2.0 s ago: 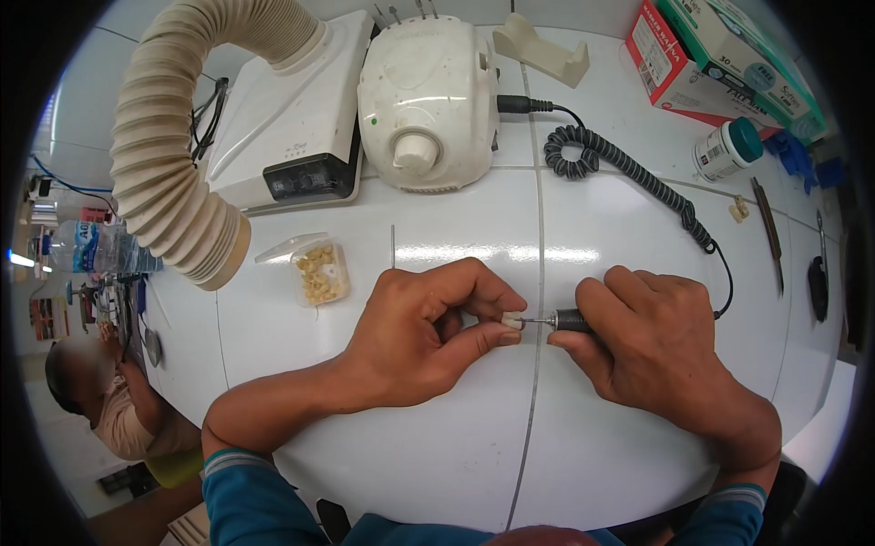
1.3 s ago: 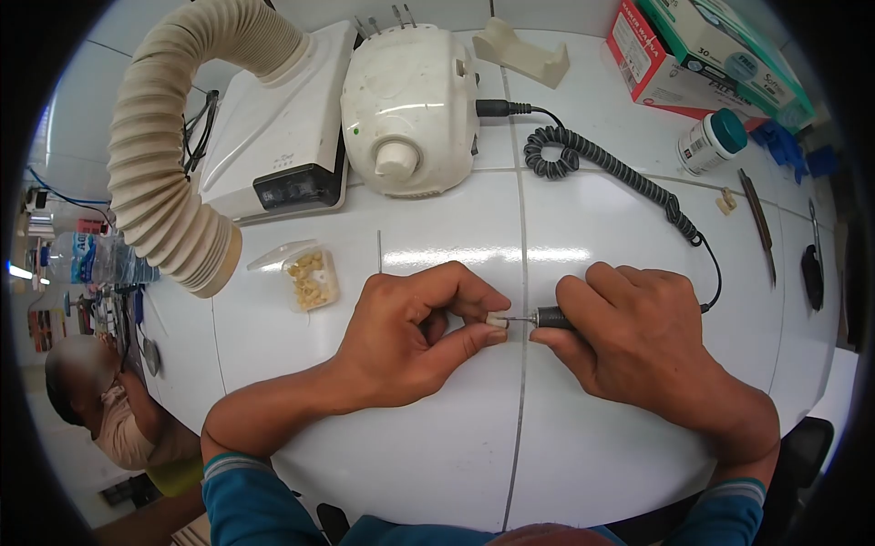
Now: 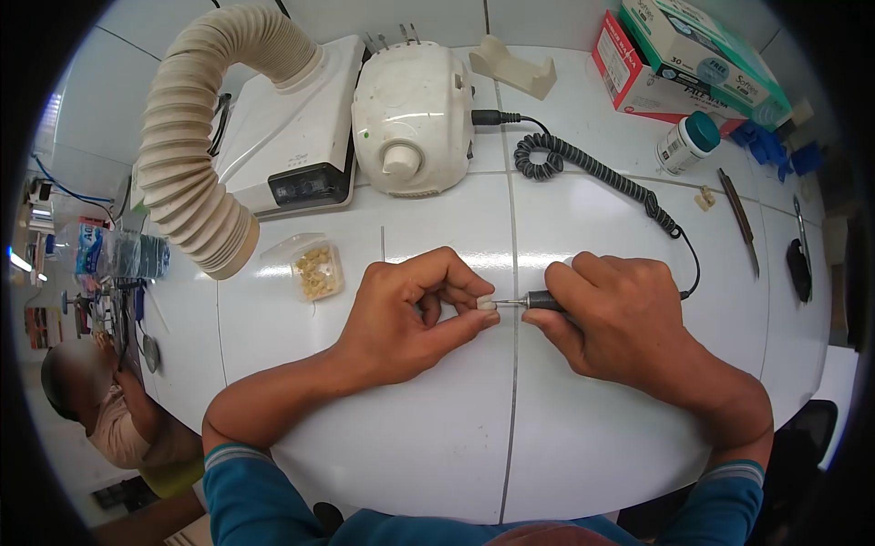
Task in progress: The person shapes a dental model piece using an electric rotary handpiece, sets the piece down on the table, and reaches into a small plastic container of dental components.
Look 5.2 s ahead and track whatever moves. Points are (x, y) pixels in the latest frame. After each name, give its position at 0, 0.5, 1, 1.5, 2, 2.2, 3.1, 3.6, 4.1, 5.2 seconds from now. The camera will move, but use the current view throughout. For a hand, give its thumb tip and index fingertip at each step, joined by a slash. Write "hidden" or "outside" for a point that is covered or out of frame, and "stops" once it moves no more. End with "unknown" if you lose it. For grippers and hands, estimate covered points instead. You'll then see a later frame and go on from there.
small ivory dental model piece: (485, 303) (486, 307) (486, 307) (486, 307) (486, 305) (488, 303) (488, 308) (490, 307) (488, 308) (472, 284)
left hand: (488, 320)/(479, 297) (491, 325)/(472, 305) (493, 325)/(472, 307) (492, 324)/(470, 308) (490, 321)/(473, 304) (488, 322)/(479, 298) (479, 317)/(485, 299) (483, 320)/(485, 299) (481, 321)/(484, 301) (469, 298)/(477, 275)

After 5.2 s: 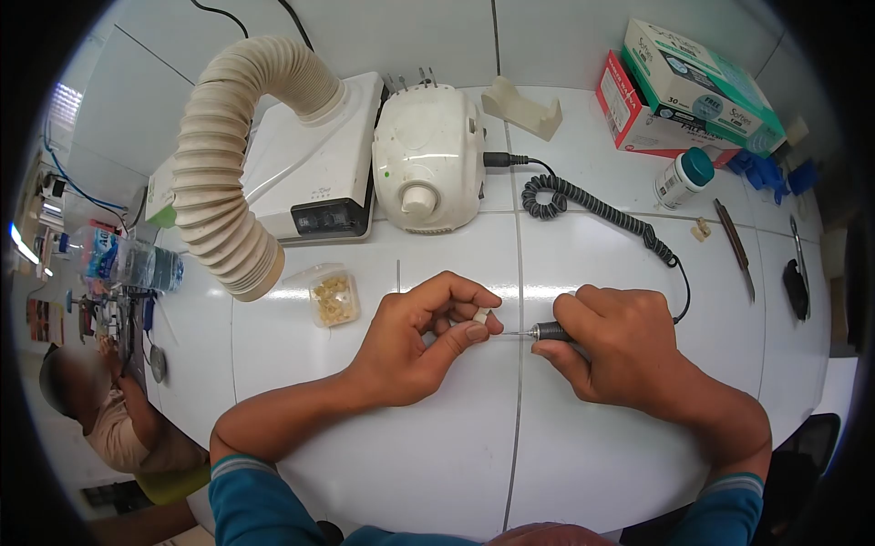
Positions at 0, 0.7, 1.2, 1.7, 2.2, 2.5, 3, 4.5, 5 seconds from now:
black corded rotary handpiece: (551, 332) (545, 321) (543, 317) (542, 318) (542, 319) (540, 319) (540, 321) (541, 314) (541, 313)
right hand: (538, 349)/(576, 331) (533, 340)/(573, 325) (530, 336)/(572, 325) stops

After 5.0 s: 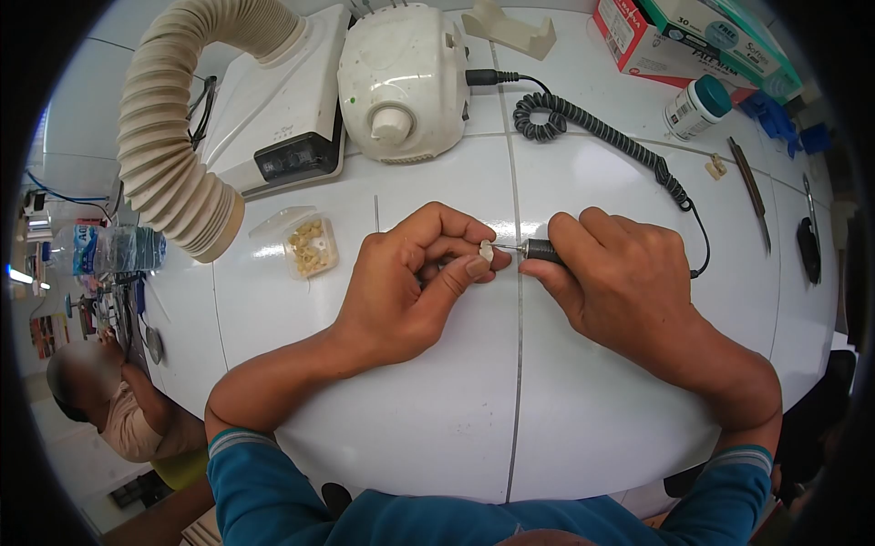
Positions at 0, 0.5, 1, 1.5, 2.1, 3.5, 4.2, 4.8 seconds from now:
small ivory dental model piece: (487, 251) (488, 251) (485, 246) (483, 250) (485, 252) (483, 255) (477, 271) (480, 276)
black corded rotary handpiece: (541, 250) (541, 248) (541, 252) (539, 256) (539, 253) (540, 257) (542, 276) (541, 274)
left hand: (480, 260)/(484, 241) (477, 264)/(479, 240) (479, 268)/(482, 237) (482, 272)/(478, 243) (483, 273)/(478, 246) (485, 272)/(476, 251) (484, 286)/(475, 265) (490, 291)/(480, 266)
right hand: (530, 272)/(583, 262) (529, 273)/(581, 260) (529, 274)/(580, 260) (529, 277)/(578, 262) (529, 280)/(576, 262) (530, 280)/(577, 262) (527, 296)/(576, 280) (526, 294)/(576, 279)

